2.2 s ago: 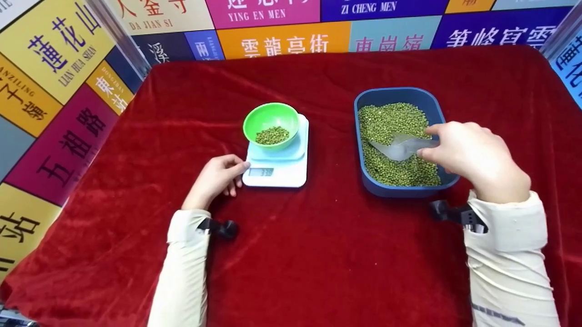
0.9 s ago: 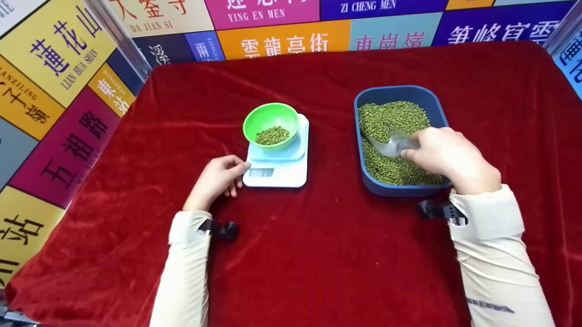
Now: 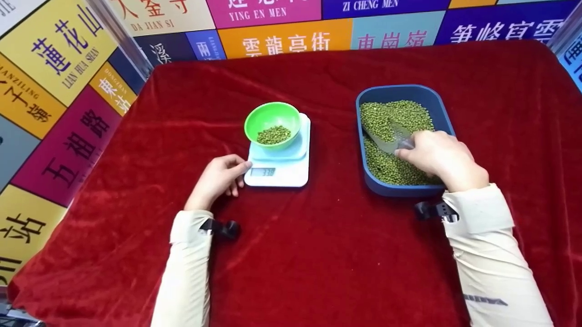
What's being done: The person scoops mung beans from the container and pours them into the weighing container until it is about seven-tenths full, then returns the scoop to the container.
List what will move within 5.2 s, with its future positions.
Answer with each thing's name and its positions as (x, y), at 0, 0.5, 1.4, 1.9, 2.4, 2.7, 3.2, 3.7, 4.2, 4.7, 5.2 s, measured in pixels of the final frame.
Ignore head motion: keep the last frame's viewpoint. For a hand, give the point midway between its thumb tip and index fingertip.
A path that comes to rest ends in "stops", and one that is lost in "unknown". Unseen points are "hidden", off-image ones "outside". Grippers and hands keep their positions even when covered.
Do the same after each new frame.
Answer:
clear plastic scoop: (390, 141) (391, 140) (409, 124) (410, 118) (414, 106) (416, 99) (418, 87) (418, 79) (421, 69) (418, 74) (387, 88)
right hand: (410, 151) (410, 151) (424, 141) (429, 138) (431, 126) (432, 121) (434, 111) (435, 105) (435, 94) (431, 100) (406, 110)

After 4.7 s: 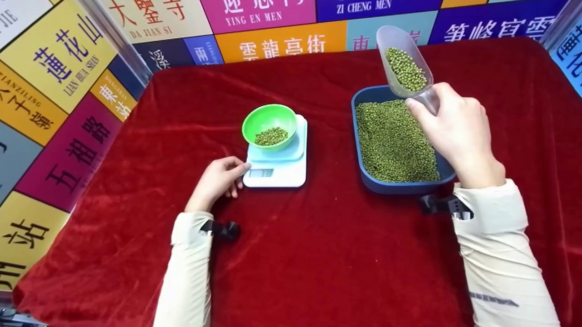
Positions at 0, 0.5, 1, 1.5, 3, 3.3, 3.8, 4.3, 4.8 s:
clear plastic scoop: (409, 74) (380, 87) (338, 111) (324, 113) (300, 111) (296, 111) stops
right hand: (423, 98) (399, 109) (368, 132) (358, 121) (329, 113) (325, 112) (327, 108) stops

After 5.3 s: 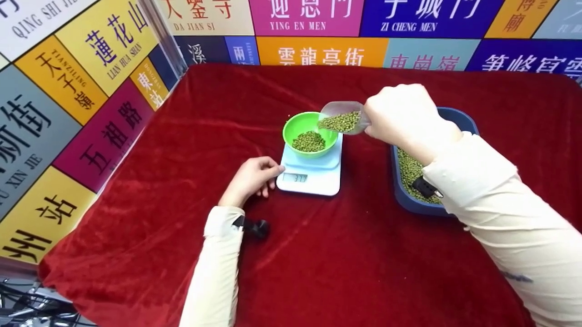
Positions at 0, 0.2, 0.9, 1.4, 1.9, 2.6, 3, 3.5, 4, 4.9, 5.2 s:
clear plastic scoop: (346, 118) (345, 119) (342, 118) (332, 119) (333, 119) (344, 117) (338, 117) (349, 124) (365, 135) (460, 122) (458, 147)
right hand: (375, 119) (375, 119) (374, 117) (366, 120) (373, 119) (383, 115) (378, 116) (384, 135) (390, 151) (487, 145) (484, 161)

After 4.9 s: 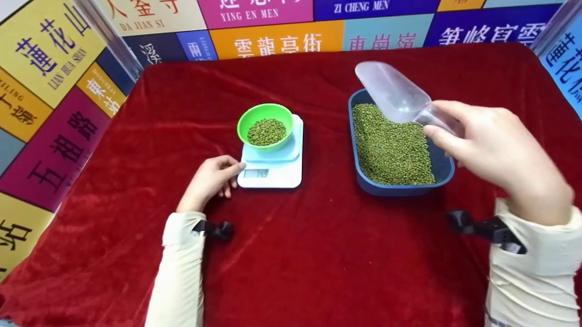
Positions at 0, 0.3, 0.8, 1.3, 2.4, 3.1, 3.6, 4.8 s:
clear plastic scoop: (402, 99) (404, 126) (414, 141) (432, 150) (420, 154) (399, 143) (387, 138) (378, 127)
right hand: (430, 120) (430, 137) (452, 145) (478, 147) (451, 144) (423, 136) (413, 145) (403, 150)

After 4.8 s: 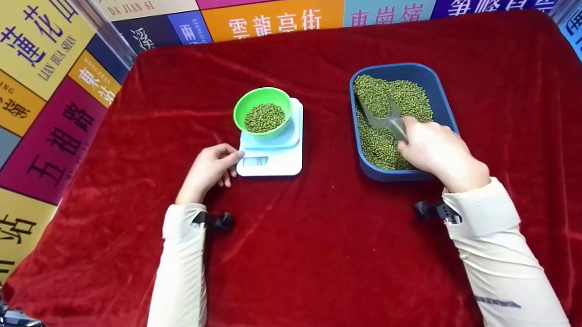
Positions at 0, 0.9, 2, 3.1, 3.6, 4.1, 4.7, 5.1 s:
clear plastic scoop: (382, 109) (382, 110) (385, 104) (390, 95) (411, 70) (420, 55) (419, 45) (408, 50)
right hand: (408, 132) (398, 131) (409, 124) (414, 113) (432, 94) (442, 83) (441, 77) (436, 81)

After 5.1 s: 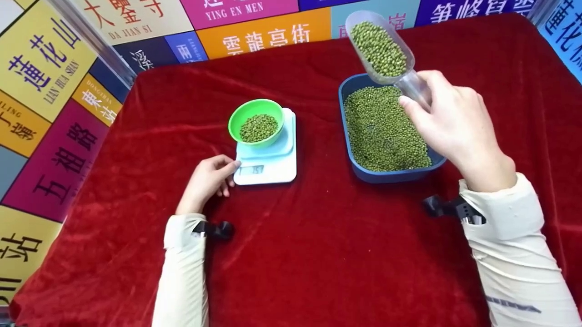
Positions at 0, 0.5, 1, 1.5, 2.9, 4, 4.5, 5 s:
clear plastic scoop: (387, 57) (371, 66) (359, 78) (348, 94) (259, 94) (265, 92) stops
right hand: (415, 85) (404, 91) (396, 99) (386, 110) (293, 110) stops

